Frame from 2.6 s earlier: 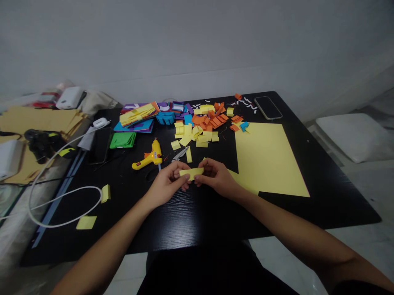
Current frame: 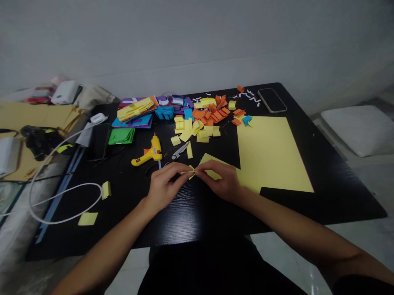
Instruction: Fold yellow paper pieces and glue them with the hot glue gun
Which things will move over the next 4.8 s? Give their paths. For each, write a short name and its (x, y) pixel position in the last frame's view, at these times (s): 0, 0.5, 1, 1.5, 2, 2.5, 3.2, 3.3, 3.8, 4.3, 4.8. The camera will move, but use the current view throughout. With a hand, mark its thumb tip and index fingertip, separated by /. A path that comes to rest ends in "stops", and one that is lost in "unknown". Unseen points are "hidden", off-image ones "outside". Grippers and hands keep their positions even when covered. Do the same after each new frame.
small folded yellow paper piece: (192, 173) (193, 174) (194, 165) (194, 167) (194, 167) (193, 169) (194, 169) (194, 169) (194, 167) (193, 165) (193, 168)
left hand: (191, 173)/(194, 173) (192, 176)/(195, 176) (187, 173)/(193, 172) (191, 167)/(187, 158) (191, 168)/(188, 162) (193, 170)/(189, 165) (194, 171)/(189, 165) (194, 171)/(189, 164) (189, 166)/(188, 161) (195, 173)/(191, 160) (197, 178)/(192, 164)
right hand: (197, 174)/(195, 173) (197, 174)/(197, 177) (196, 168)/(195, 159) (195, 170)/(196, 163) (195, 170)/(195, 162) (195, 168)/(196, 165) (195, 170)/(196, 165) (195, 168)/(195, 164) (198, 163)/(195, 163) (196, 166)/(202, 159) (195, 170)/(201, 162)

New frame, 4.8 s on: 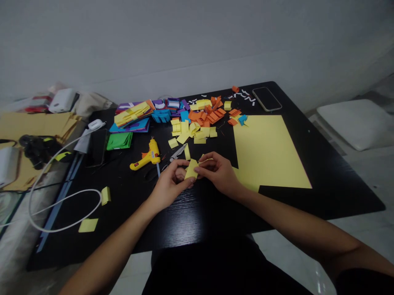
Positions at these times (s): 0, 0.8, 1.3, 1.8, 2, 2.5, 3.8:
left hand: (196, 179)/(190, 165) (190, 173)/(189, 165) (190, 174)/(191, 172) (187, 173)/(193, 174) (188, 173)/(185, 170) (193, 171)/(187, 175) (191, 176)/(192, 173)
right hand: (193, 171)/(199, 163) (193, 173)/(193, 168) stops

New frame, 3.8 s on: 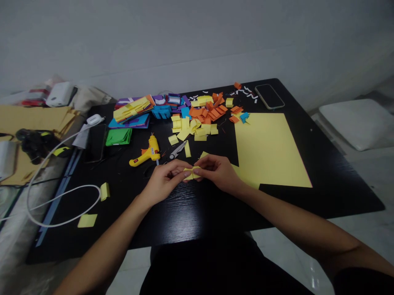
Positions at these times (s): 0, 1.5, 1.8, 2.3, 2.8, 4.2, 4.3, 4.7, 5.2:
left hand: (191, 173)/(192, 170) (192, 173)/(190, 174) (192, 173)/(190, 175) (193, 172)/(190, 176) (194, 177)/(190, 183) (193, 170)/(189, 168) (193, 171)/(189, 168) (192, 171)/(190, 167) (189, 172)/(192, 171)
right hand: (192, 172)/(195, 168) (191, 179)/(194, 169) (191, 179)/(194, 169) (191, 179)/(194, 170) (193, 173)/(197, 161) stops

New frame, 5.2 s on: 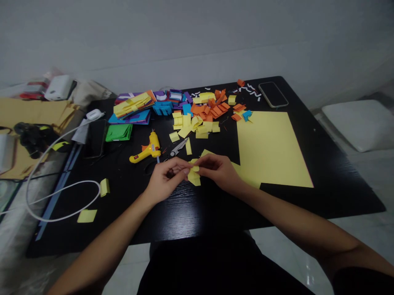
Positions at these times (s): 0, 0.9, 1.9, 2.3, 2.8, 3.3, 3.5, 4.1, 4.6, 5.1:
small folded yellow paper piece: (194, 174) (193, 168) (194, 167) (194, 168) (195, 164) (194, 167) (195, 167) (196, 173) stops
right hand: (194, 171)/(194, 166) (194, 170)/(195, 166) (192, 172)/(195, 166) (192, 171)/(194, 169) (192, 169)/(196, 166) (196, 165)/(197, 158) (194, 167)/(200, 158) (195, 168)/(194, 166) stops

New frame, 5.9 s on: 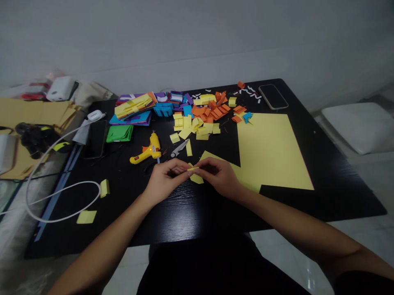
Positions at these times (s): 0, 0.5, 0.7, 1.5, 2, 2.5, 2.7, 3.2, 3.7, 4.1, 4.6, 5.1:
small folded yellow paper piece: (195, 175) (195, 173) (195, 172) (194, 172) (194, 171) (195, 164) (193, 167) (193, 172) stops
right hand: (193, 170)/(194, 169) (193, 172)/(194, 166) (192, 172)/(194, 169) (193, 172)/(194, 170) (193, 172)/(195, 168) (195, 168)/(201, 162) (194, 169)/(198, 166) (195, 170)/(197, 169) stops

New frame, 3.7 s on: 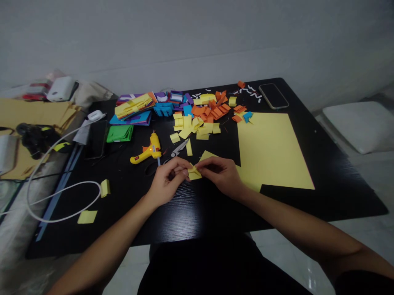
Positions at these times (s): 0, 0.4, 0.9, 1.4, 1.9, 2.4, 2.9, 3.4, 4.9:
left hand: (191, 169)/(192, 170) (195, 172)/(194, 166) (195, 171)/(192, 169) (192, 170)/(193, 170) (192, 169)/(191, 162) (196, 173)/(192, 160) (194, 171)/(192, 168) stops

